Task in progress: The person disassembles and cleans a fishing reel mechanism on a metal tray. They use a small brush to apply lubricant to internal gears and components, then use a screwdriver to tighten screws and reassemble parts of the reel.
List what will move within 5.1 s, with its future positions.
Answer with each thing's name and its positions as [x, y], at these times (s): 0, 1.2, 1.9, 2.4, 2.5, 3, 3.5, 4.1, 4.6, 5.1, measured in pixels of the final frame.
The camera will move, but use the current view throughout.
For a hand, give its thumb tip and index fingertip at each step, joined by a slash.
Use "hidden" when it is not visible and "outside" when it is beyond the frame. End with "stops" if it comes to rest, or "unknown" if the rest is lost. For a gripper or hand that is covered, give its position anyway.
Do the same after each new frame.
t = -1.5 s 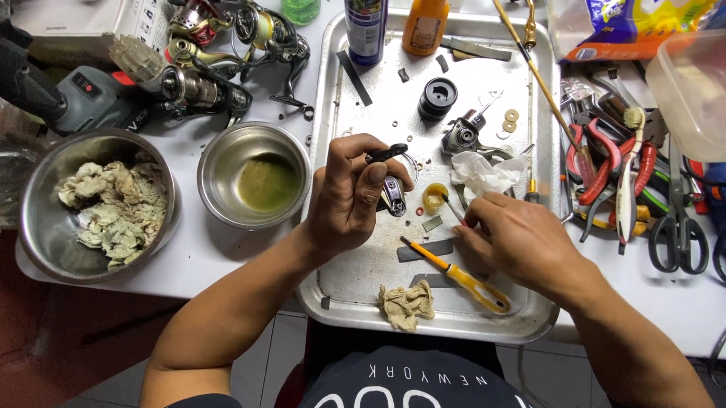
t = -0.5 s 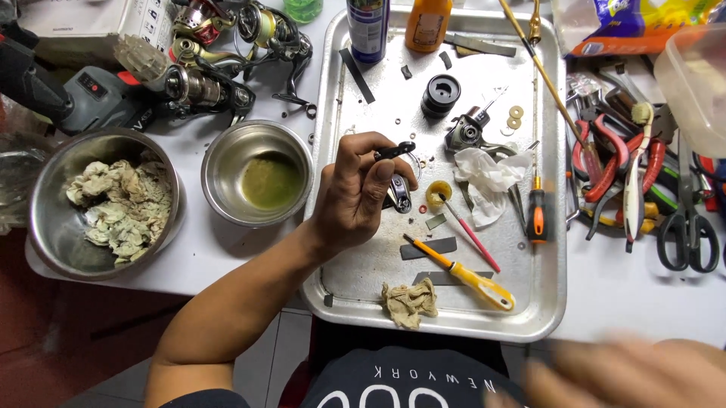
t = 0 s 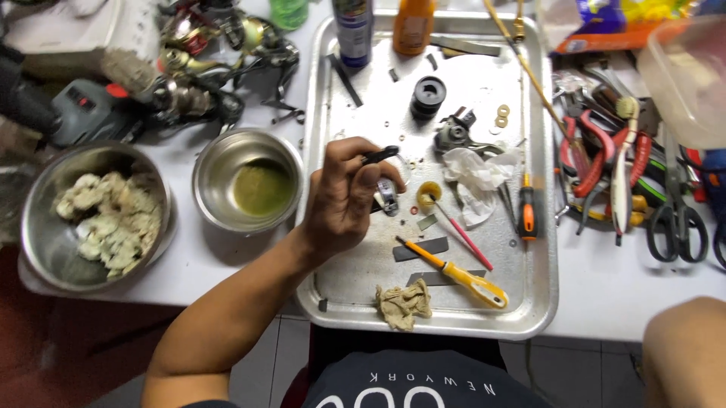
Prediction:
black fishing reel rotor: [385, 194] [388, 207] [382, 199] [378, 209] [381, 209] [389, 213] [389, 213] [389, 199] [390, 206] [384, 209]
small black bail arm: [381, 154] [410, 178] [426, 199] [417, 178] [417, 174] [420, 181] [420, 181] [433, 168] [440, 191] [432, 202]
left hand: [373, 173]/[381, 158] [403, 200]/[395, 184] [386, 185]/[398, 174] [380, 173]/[396, 185] [385, 175]/[398, 183] [395, 186]/[405, 184] [397, 187]/[407, 186] [409, 199]/[412, 183] [422, 214]/[405, 178] [414, 198]/[403, 180]

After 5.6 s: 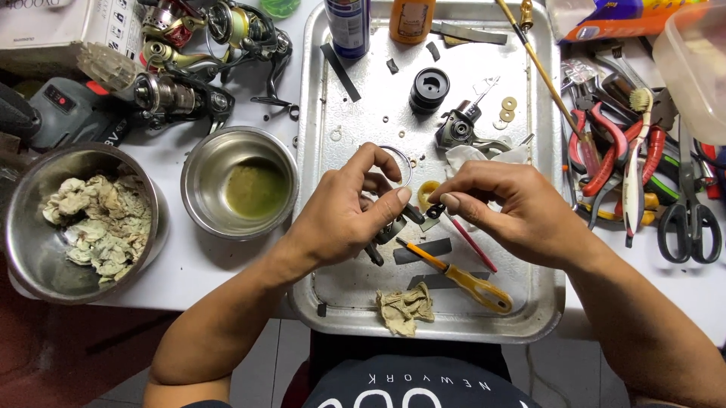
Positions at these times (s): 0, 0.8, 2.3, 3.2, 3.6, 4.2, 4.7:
black fishing reel rotor: [382, 220] [384, 220] [399, 211] [401, 237] [405, 238] [406, 235] [402, 225]
small black bail arm: [436, 210] [429, 213] [428, 207] [426, 232] [428, 232] [430, 227] [425, 219]
left hand: [409, 194]/[397, 183] [412, 197]/[397, 183] [429, 228]/[416, 190] [432, 252]/[414, 218] [438, 254]/[415, 219] [441, 253]/[413, 219] [436, 250]/[411, 209]
right hand: [446, 200]/[432, 203] [442, 212]/[424, 206] [458, 220]/[443, 207] [448, 241]/[435, 231] [450, 242]/[438, 230] [440, 239]/[436, 224] [441, 230]/[434, 219]

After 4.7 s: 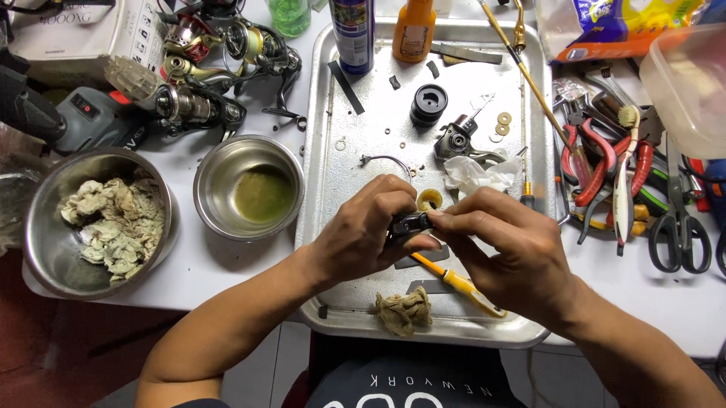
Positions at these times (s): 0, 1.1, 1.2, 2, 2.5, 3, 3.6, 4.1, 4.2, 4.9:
black fishing reel rotor: [402, 227] [403, 225] [405, 225] [393, 219] [394, 220] [383, 204] [358, 191] [346, 175] [341, 170] [401, 228]
small black bail arm: [423, 221] [422, 216] [423, 216] [424, 216] [423, 217] [419, 195] [398, 179] [387, 165] [382, 160] [430, 217]
left hand: [434, 251]/[410, 211] [435, 255]/[413, 208] [437, 249]/[416, 207] [420, 227]/[414, 210] [420, 223]/[413, 214] [410, 204]/[405, 188] [387, 189]/[378, 166] [375, 177]/[365, 158] [367, 170]/[361, 153] [427, 225]/[420, 208]
right hand: [438, 232]/[431, 220] [434, 225]/[429, 213] [433, 226]/[428, 213] [436, 233]/[430, 213] [443, 228]/[429, 209] [437, 214]/[436, 185] [430, 241]/[447, 243] [426, 242]/[433, 241] [429, 240]/[429, 237] [441, 229]/[442, 225]

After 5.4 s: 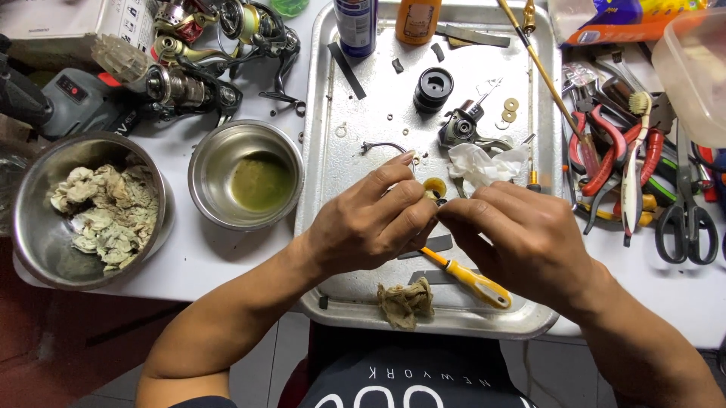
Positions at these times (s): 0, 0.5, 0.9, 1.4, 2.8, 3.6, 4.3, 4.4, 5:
black fishing reel rotor: [408, 219] [406, 219] [388, 209] [391, 215] [403, 216] [401, 219] [405, 216] [405, 216] [393, 202]
small black bail arm: [438, 204] [438, 204] [432, 208] [435, 221] [430, 209] [427, 214] [424, 205] [423, 204] [420, 196]
left hand: [433, 211]/[430, 203] [430, 210]/[427, 200] [421, 218]/[409, 188] [424, 226]/[413, 198] [427, 207]/[425, 202] [426, 212]/[426, 207] [426, 211]/[421, 202] [426, 210]/[421, 202] [414, 202]/[408, 186]
right hand: [446, 218]/[447, 213] [445, 226]/[447, 209] [462, 217]/[466, 202] [450, 228]/[457, 216] [445, 219]/[439, 207] [433, 223]/[439, 213] [440, 204]/[439, 200] [436, 207]/[435, 198] [440, 203]/[445, 195]

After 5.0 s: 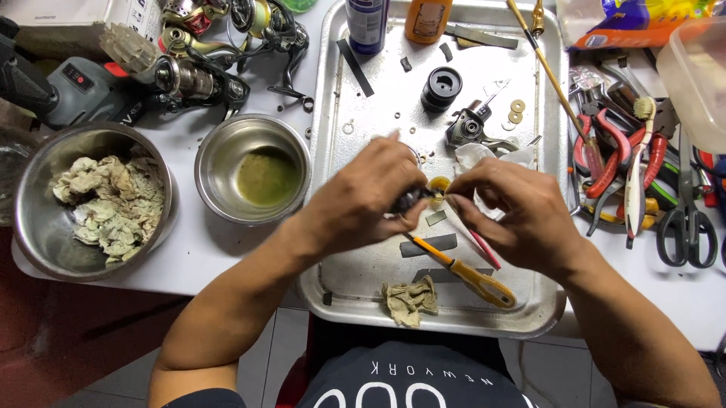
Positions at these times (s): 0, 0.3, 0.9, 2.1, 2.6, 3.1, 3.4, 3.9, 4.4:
black fishing reel rotor: [403, 199] [339, 151] [347, 161] [376, 188] [398, 204] [394, 199] stops
small black bail arm: [430, 194] [376, 138] [383, 148] [414, 181] [424, 194] [435, 184] stops
left hand: [423, 200]/[418, 184] [367, 147]/[355, 136] [375, 155]/[362, 140] [409, 189]/[399, 168] [429, 199]/[419, 186] [425, 190]/[417, 192] [422, 188]/[416, 190] [420, 191]/[420, 195] [422, 194]/[421, 195]
right hand: [449, 202]/[454, 194] [434, 183]/[441, 174] [415, 210]/[411, 197] [439, 220]/[442, 206] [432, 198]/[440, 192] [432, 198]/[438, 191] [432, 195]/[439, 190] [436, 199]/[441, 195] [435, 202]/[444, 199]

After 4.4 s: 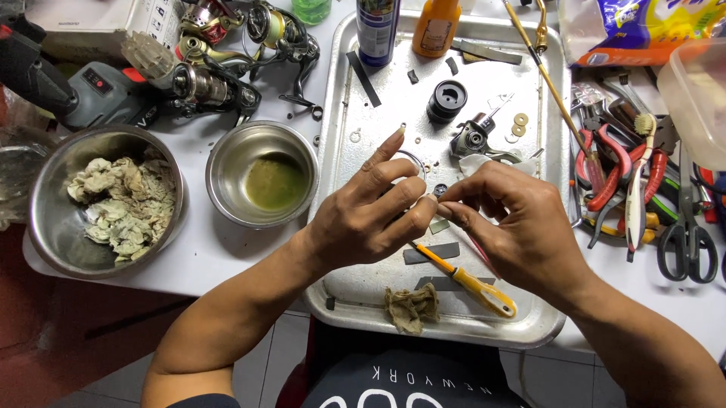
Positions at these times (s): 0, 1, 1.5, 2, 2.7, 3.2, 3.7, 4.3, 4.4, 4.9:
black fishing reel rotor: [399, 207] [400, 208] [403, 211] [403, 208] [401, 208] [401, 204] [391, 187] stops
small black bail arm: [440, 190] hidden hidden hidden hidden hidden [434, 180] stops
yellow-handled screwdriver: [464, 278] [464, 278] [464, 278] [464, 278] [464, 278] [464, 278] [465, 279] [548, 236] [558, 211] [545, 166]
left hand: [428, 203]/[426, 204] [424, 197]/[434, 199] [434, 202]/[434, 194] [430, 199]/[431, 191] [430, 197]/[437, 188] [431, 198]/[434, 186] [420, 189]/[421, 171] stops
right hand: [440, 211]/[449, 209] [441, 207]/[470, 188] [441, 202]/[465, 191] [440, 196]/[466, 192] [444, 188]/[467, 192] [443, 194]/[473, 185] [465, 285]/[492, 272] [553, 270]/[564, 243] [575, 240]/[584, 196] [562, 177]/[567, 142]

